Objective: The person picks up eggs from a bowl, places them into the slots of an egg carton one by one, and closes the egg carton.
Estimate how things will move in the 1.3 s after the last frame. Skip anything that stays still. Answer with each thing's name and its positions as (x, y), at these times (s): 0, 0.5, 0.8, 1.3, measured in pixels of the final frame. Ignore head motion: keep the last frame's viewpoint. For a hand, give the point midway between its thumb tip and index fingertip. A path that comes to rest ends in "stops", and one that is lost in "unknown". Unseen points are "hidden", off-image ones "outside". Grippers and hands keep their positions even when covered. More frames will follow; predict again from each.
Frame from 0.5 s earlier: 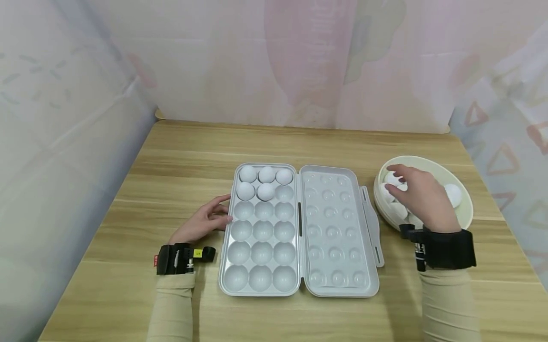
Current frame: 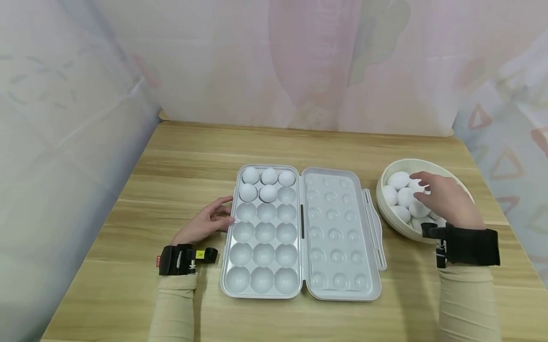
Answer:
right hand: (403, 186) (408, 195) (411, 198) (410, 200)

